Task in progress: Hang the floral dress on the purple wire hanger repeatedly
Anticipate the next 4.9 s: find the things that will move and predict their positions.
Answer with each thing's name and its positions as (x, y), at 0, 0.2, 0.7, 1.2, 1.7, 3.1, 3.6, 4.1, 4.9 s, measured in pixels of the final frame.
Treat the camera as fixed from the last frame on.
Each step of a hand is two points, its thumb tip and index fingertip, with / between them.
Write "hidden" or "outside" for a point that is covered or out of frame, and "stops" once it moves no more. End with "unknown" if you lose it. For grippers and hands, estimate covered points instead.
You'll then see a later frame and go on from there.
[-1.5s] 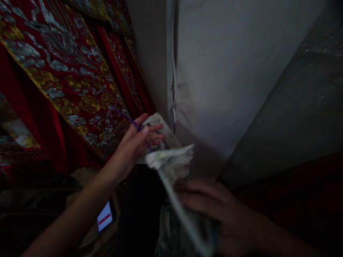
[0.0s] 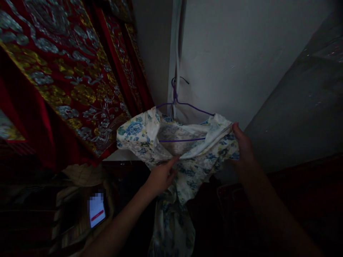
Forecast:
white and blue floral dress: (178, 171) (174, 172) (173, 170) (177, 170) (176, 171) (164, 202) (177, 215) (184, 215) (170, 179)
purple wire hanger: (178, 114) (176, 116) (171, 117) stops
left hand: (175, 172)/(179, 158) (180, 178)/(183, 180) (181, 184)/(172, 183) (181, 118)/(162, 117) (183, 134)/(173, 133) (146, 179)/(148, 178) (168, 162)/(176, 159) (168, 193)/(165, 189) (139, 152)/(141, 150)
right hand: (231, 121)/(216, 129) (228, 129)/(226, 129) (175, 186)/(176, 188) (175, 175)/(179, 180) (184, 129)/(184, 135) (173, 174)/(166, 181) (183, 188)/(173, 188) (196, 204)/(186, 195) (196, 140)/(190, 133)

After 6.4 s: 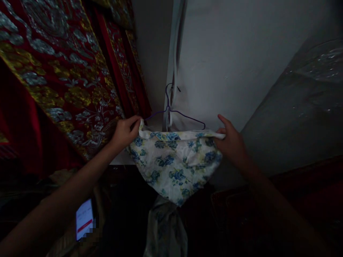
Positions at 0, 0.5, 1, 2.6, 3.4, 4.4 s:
white and blue floral dress: (173, 175) (178, 174) (172, 168) (170, 166) (164, 179) (168, 178)
purple wire hanger: (170, 119) (173, 115) (167, 111) (186, 108) (175, 121) (175, 121)
left hand: (140, 122)/(144, 123) (138, 122)/(141, 123) (136, 123)/(143, 116) (149, 159)/(153, 157) (156, 187)/(152, 177) (168, 203)/(170, 207)
right hand: (209, 138)/(216, 117) (219, 128)/(215, 132) unknown

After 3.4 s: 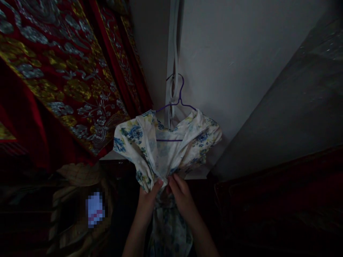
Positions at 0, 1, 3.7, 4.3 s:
white and blue floral dress: (168, 170) (171, 169) (187, 205) (171, 185)
left hand: (161, 178)/(156, 168) (172, 192)/(175, 196) (172, 202)/(169, 212) (164, 171)/(166, 161)
right hand: (169, 177)/(168, 187) (186, 136)/(182, 144) (201, 179)/(198, 170) (192, 135)/(190, 134)

